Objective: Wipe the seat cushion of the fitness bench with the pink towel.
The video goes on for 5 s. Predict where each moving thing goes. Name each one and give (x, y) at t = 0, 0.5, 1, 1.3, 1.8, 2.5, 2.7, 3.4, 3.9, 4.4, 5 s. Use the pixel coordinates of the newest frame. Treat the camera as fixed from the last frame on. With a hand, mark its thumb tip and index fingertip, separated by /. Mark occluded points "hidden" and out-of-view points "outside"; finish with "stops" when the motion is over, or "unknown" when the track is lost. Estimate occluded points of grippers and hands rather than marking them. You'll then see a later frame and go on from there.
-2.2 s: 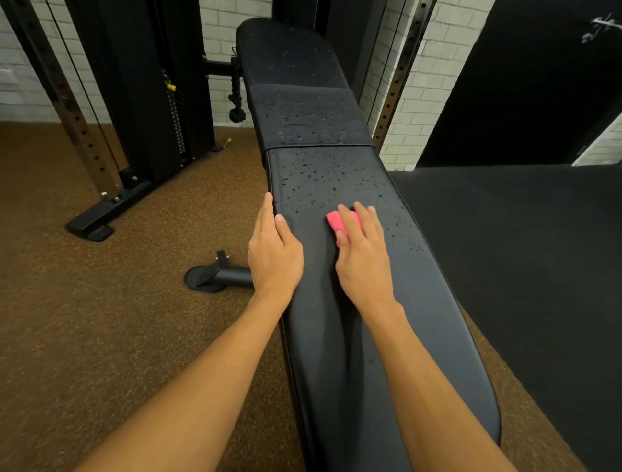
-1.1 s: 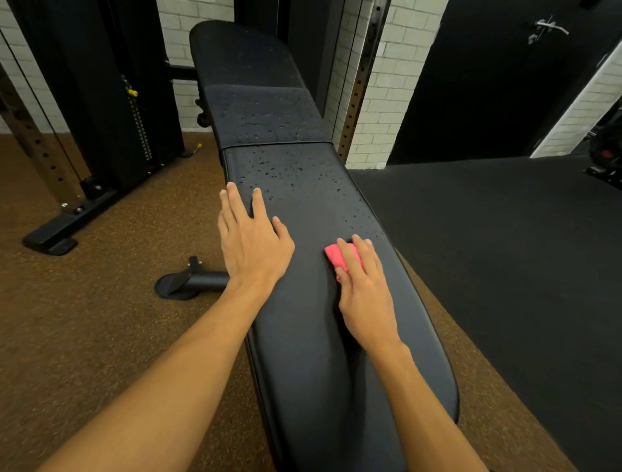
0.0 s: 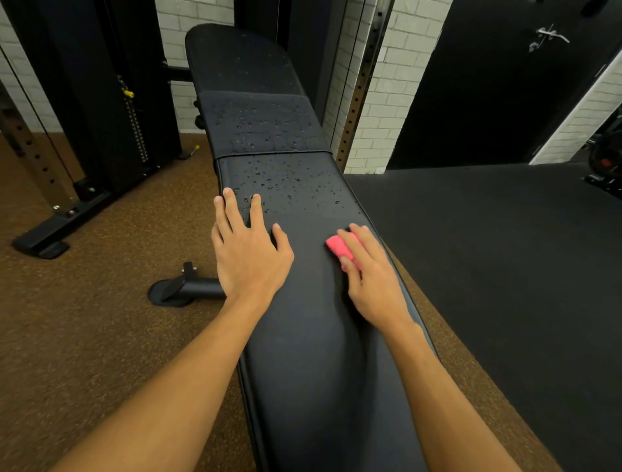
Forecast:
pink towel: (340, 248) (338, 238) (335, 228) (317, 232) (359, 213) (351, 202) (364, 225) (322, 222) (329, 208) (314, 199) (334, 188)
left hand: (273, 227)/(249, 196) (272, 227)/(250, 196) (273, 228)/(249, 197) (273, 228)/(249, 197) (273, 228)/(249, 198) (273, 228)/(249, 198) (273, 228)/(249, 198) (256, 217)/(226, 185) (255, 205)/(225, 172) stops
right hand: (345, 256)/(341, 231) (343, 246)/(340, 221) (340, 238)/(338, 214) (322, 242)/(317, 217) (360, 219)/(363, 199) (353, 209)/(356, 189) (365, 229)/(372, 210) (325, 232)/(325, 208) (333, 215)/(337, 195) (318, 209)/(315, 185) (336, 193)/(337, 173)

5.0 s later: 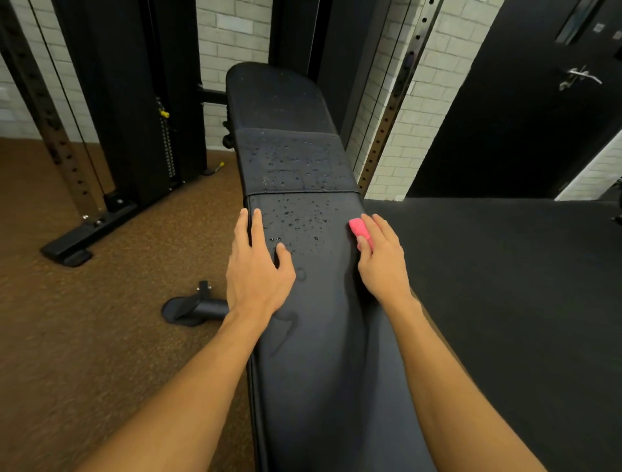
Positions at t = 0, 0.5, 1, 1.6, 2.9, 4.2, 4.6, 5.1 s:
pink towel: (361, 231) (350, 227) (343, 227) (319, 241) (304, 224) (308, 225) (309, 243) (303, 256)
left hand: (280, 243)/(253, 209) (274, 242)/(249, 211) (270, 243)/(250, 211) (266, 243)/(248, 213) (260, 243)/(248, 213) (256, 243)/(249, 213) (253, 248)/(243, 220) (253, 250)/(243, 227)
right hand: (363, 236)/(365, 215) (353, 233)/(356, 213) (343, 236)/(347, 214) (319, 251)/(318, 225) (304, 234)/(305, 209) (307, 236)/(313, 212) (310, 252)/(312, 227) (307, 267)/(303, 238)

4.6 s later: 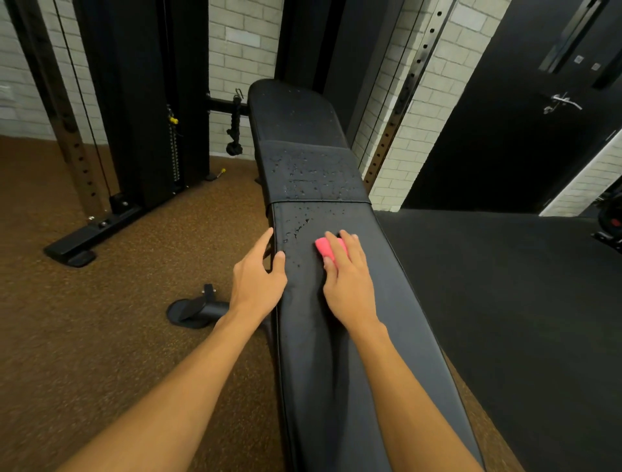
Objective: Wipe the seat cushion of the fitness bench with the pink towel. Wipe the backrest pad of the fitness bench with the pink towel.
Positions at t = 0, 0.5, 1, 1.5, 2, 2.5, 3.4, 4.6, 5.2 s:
pink towel: (328, 248) (324, 259) (331, 276) (319, 297) (305, 314) (284, 316) (266, 259) (274, 231) (267, 207)
left hand: (279, 251)/(269, 225) (279, 253)/(269, 231) (276, 257)/(270, 239) (273, 268)/(268, 251) (272, 284)/(271, 272) (273, 304)/(263, 288) (268, 251)/(264, 262) (280, 230)/(264, 237) (273, 204)/(264, 217)
right hand: (330, 256)/(331, 233) (327, 269)/(324, 243) (333, 287)/(332, 261) (322, 310)/(320, 278) (321, 332)/(323, 303) (335, 313)/(332, 296) (334, 281)/(334, 260) stops

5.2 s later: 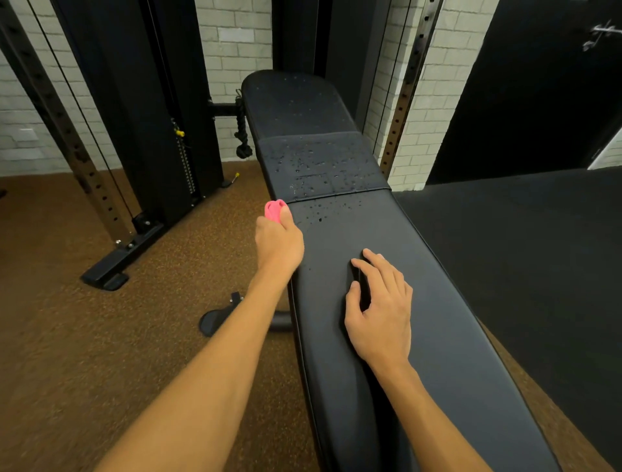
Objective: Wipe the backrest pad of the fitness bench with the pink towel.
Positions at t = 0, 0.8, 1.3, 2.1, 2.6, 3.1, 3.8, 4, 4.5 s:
pink towel: (275, 211) (309, 243) (307, 238) (329, 225) (333, 227) (335, 216) (353, 209) (356, 210) (373, 202)
left hand: (280, 207)/(273, 222) (314, 255)/(308, 220) (314, 244)/(284, 210) (328, 239)/(322, 207) (328, 235)/(324, 204) (330, 223)/(331, 195) (352, 214)/(354, 188) (353, 216)/(355, 189) (366, 213)/(373, 191)
right hand: (357, 285)/(356, 262) (360, 286)/(357, 264) (360, 285)/(360, 263) (388, 261)/(388, 238) (390, 261)/(390, 236) (391, 260)/(391, 234) (392, 260)/(391, 235) (392, 261)/(392, 235) (395, 262)/(397, 238)

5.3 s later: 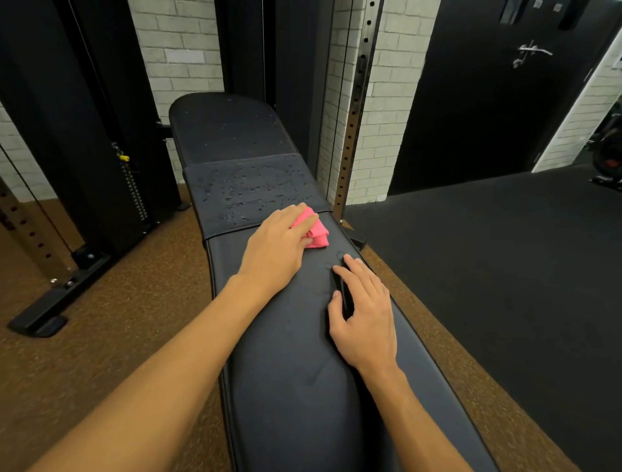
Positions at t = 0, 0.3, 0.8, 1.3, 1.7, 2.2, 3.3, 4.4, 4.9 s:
pink towel: (311, 229) (342, 228) (318, 273) (305, 311) (342, 301) (326, 295) (422, 327) (365, 239) (380, 271)
left hand: (305, 239)/(309, 215) (335, 234)/(342, 216) (318, 289)/(304, 247) (254, 326)/(277, 294) (273, 264)/(267, 240) (271, 263)/(266, 242) (276, 264)/(267, 236) stops
right hand: (337, 292)/(336, 265) (342, 293)/(339, 268) (358, 294)/(348, 276) (300, 312)/(320, 283) (356, 317)/(351, 273) (317, 298)/(330, 268) (417, 325)/(408, 311) (351, 231)/(352, 256) (369, 260)/(360, 264)

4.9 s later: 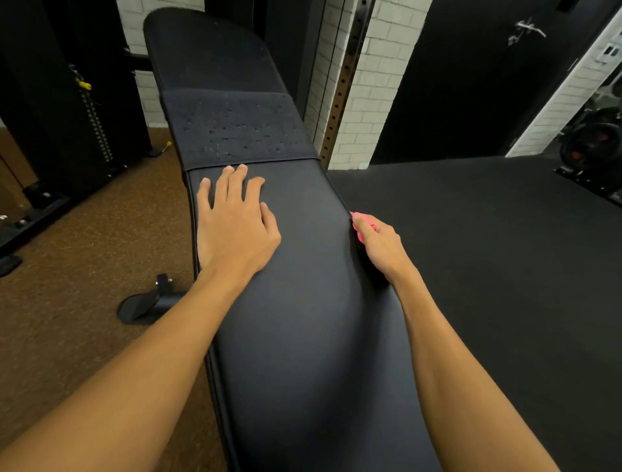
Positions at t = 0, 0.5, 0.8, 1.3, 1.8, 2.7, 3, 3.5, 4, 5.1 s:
pink towel: (364, 226) (433, 343) (436, 341) (364, 226) (339, 180) (331, 176) (295, 185) (299, 184) (314, 173) (286, 148)
left hand: (260, 203)/(253, 177) (266, 209)/(256, 182) (266, 209)/(256, 183) (266, 210)/(258, 183) (267, 208)/(258, 181) (264, 211)/(255, 182) (242, 208)/(240, 178) (229, 154)/(213, 124) (226, 154)/(213, 127) (224, 153)/(214, 126)
right hand: (356, 214)/(346, 218) (422, 325)/(416, 350) (427, 323)/(429, 356) (356, 218)/(352, 215) (329, 175)/(326, 172) (324, 173)/(329, 163) (281, 184)/(297, 160) (291, 182)/(312, 160) (309, 169)/(328, 156) (283, 146)/(286, 126)

